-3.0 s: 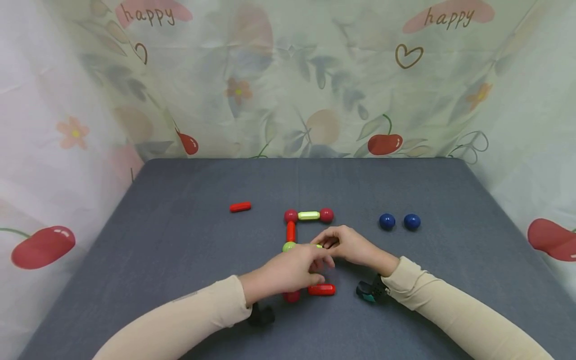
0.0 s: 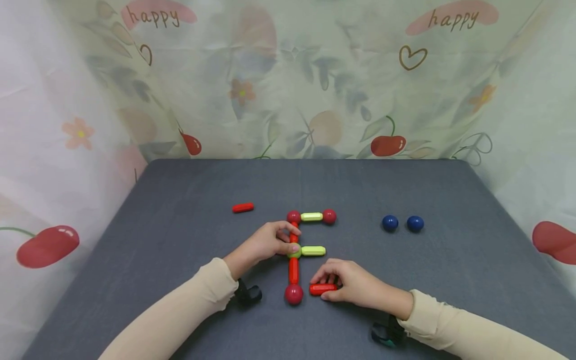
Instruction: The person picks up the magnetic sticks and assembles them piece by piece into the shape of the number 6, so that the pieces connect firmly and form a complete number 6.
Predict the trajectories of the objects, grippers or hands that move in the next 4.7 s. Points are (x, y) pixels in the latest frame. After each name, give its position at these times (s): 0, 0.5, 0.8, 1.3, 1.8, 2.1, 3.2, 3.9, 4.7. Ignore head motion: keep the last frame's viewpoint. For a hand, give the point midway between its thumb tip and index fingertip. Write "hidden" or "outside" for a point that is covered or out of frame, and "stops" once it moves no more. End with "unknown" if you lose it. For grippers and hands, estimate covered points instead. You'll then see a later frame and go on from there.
blue magnetic ball: (415, 224) (415, 224) (415, 224) (415, 224) (415, 224) (415, 224) (415, 224) (415, 224) (395, 208)
right hand: (315, 286) (308, 290) (309, 290) (309, 290) (310, 280) (329, 249) (398, 205) (398, 221) (381, 204)

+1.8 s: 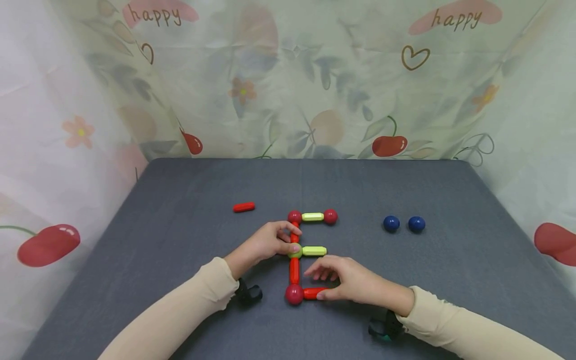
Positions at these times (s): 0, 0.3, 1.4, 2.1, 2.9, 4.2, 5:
blue magnetic ball: (417, 224) (417, 224) (417, 224) (416, 225) (397, 209) (335, 249) (334, 249)
right hand: (311, 281) (330, 250) (399, 206) (400, 221) (382, 204) (328, 247) (326, 248)

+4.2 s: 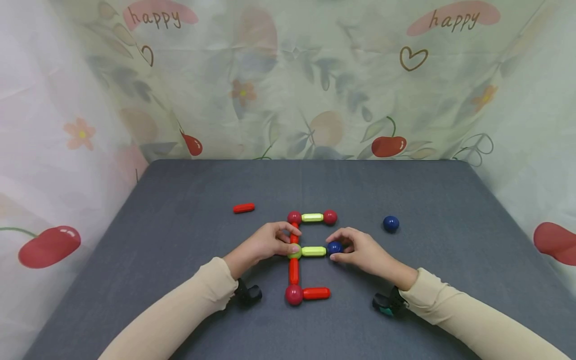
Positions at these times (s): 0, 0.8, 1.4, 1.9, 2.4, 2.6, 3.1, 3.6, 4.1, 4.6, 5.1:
red magnetic stick: (244, 208) (244, 208) (244, 208) (244, 208) (244, 208) (244, 208) (244, 208) (275, 212) (328, 259) (331, 277) (330, 279)
left hand: (300, 240) (299, 240) (299, 240) (299, 239) (256, 201) (249, 202) (245, 208) (276, 214) (325, 258) (329, 275) (329, 275)

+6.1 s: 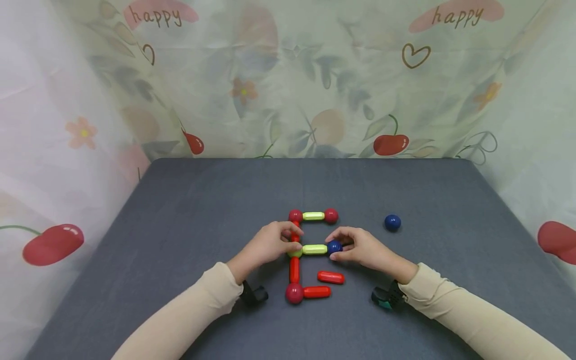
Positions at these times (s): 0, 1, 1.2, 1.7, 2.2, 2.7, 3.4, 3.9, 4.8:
right hand: (327, 247) (324, 244) (322, 261) (323, 272) (325, 274) (334, 263) (336, 264) unknown

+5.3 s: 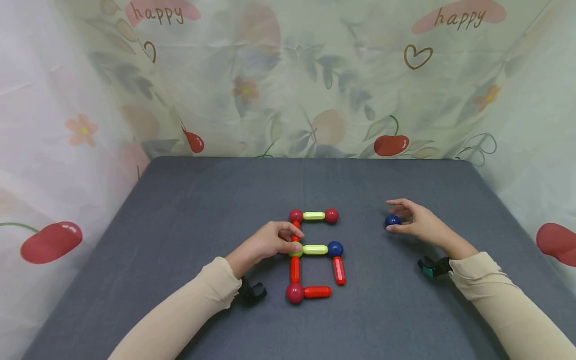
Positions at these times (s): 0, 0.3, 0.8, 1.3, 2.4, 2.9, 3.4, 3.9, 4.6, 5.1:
blue magnetic ball: (393, 223) (393, 223) (393, 224) (393, 224) (368, 230) (340, 270) (342, 293) stops
left hand: (303, 240) (303, 241) (300, 237) (314, 282) (312, 290) stops
right hand: (382, 213) (384, 221) (384, 221) (384, 221) (360, 228) (334, 269) (335, 291) (333, 285) (332, 270) unknown

